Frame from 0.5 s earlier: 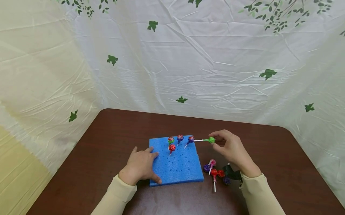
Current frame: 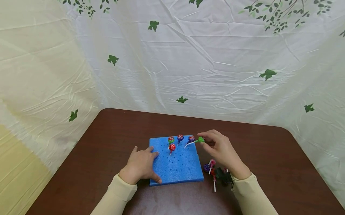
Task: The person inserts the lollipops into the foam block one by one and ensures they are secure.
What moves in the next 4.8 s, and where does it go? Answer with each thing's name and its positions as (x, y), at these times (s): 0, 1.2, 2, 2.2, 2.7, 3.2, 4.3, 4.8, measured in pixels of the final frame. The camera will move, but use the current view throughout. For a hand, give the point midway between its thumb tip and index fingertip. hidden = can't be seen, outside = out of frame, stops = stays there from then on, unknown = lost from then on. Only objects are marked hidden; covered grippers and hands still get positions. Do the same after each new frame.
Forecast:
green lollipop: (201, 140) (187, 142) (186, 143) (186, 145) (185, 148) (193, 166) (192, 162) (192, 162)
right hand: (204, 139) (192, 139) (192, 140) (192, 143) (189, 149) (205, 172) (233, 168) (233, 170)

